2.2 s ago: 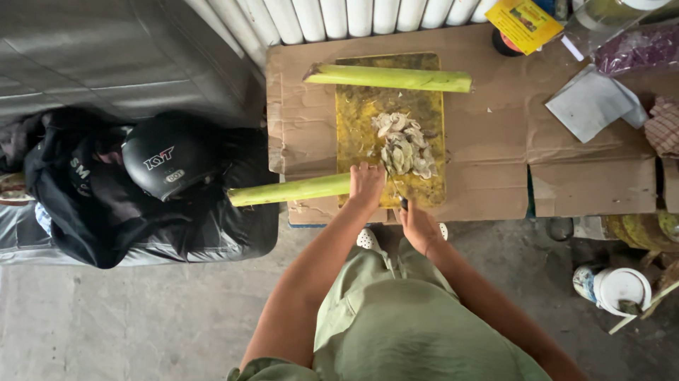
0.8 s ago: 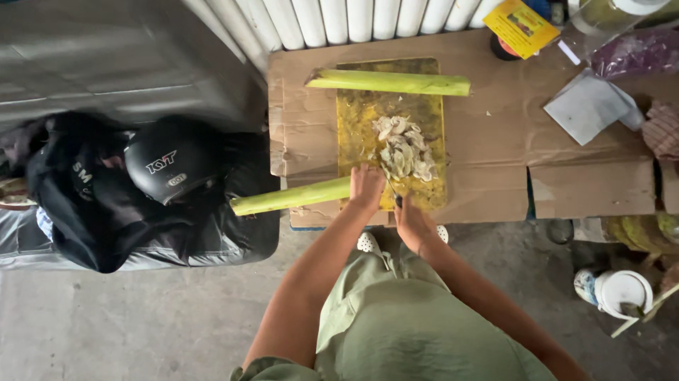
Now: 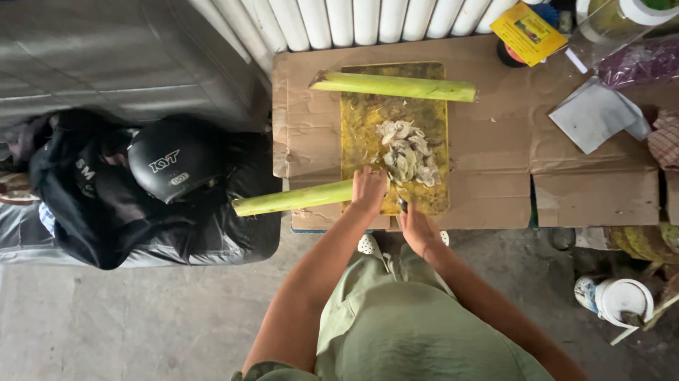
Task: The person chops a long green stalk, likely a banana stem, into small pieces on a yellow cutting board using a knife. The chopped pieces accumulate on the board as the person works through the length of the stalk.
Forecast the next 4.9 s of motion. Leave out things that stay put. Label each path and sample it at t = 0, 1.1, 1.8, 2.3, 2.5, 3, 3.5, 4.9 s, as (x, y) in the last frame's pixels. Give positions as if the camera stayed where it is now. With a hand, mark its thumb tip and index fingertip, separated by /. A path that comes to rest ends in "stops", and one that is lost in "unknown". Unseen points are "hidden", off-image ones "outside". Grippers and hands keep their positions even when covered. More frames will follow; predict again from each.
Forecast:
right hand: (403, 215)/(412, 196) (400, 214)/(412, 195) (394, 202)/(402, 199) (395, 201)/(403, 195) (400, 214)/(409, 199) (395, 201)/(404, 190) (396, 201)/(403, 196) (395, 209)/(404, 204)

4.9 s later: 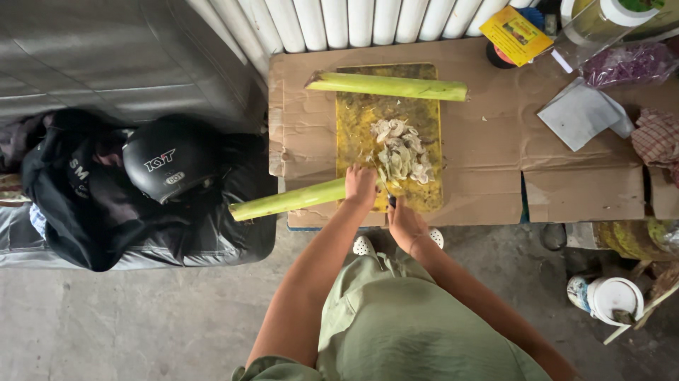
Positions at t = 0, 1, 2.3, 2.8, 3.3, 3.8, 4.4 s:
right hand: (390, 208)/(398, 204) (386, 198)/(395, 196) (396, 213)/(403, 198) (394, 207)/(402, 192) (394, 202)/(402, 198) (403, 201)/(403, 204) (395, 213)/(409, 189)

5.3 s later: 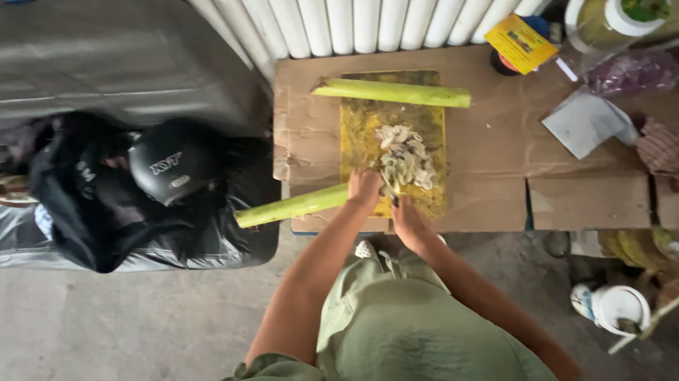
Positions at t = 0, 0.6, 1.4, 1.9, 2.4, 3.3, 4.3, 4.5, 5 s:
black-handled knife: (393, 195) (395, 194) (400, 194) (415, 212) (410, 196) (400, 198) (390, 190) stops
left hand: (380, 193)/(379, 183) (379, 190)/(379, 182) (382, 195)/(377, 183) (382, 189)/(377, 180) (382, 194)/(376, 173) (375, 194)/(376, 168) (375, 194)/(375, 176) stops
right hand: (393, 208)/(400, 201) (393, 205)/(400, 198) (402, 204)/(409, 198) (427, 231)/(431, 229) (427, 220)/(426, 217) (405, 214)/(410, 205) (390, 200)/(398, 198) (395, 207)/(402, 197) (391, 200)/(398, 190)

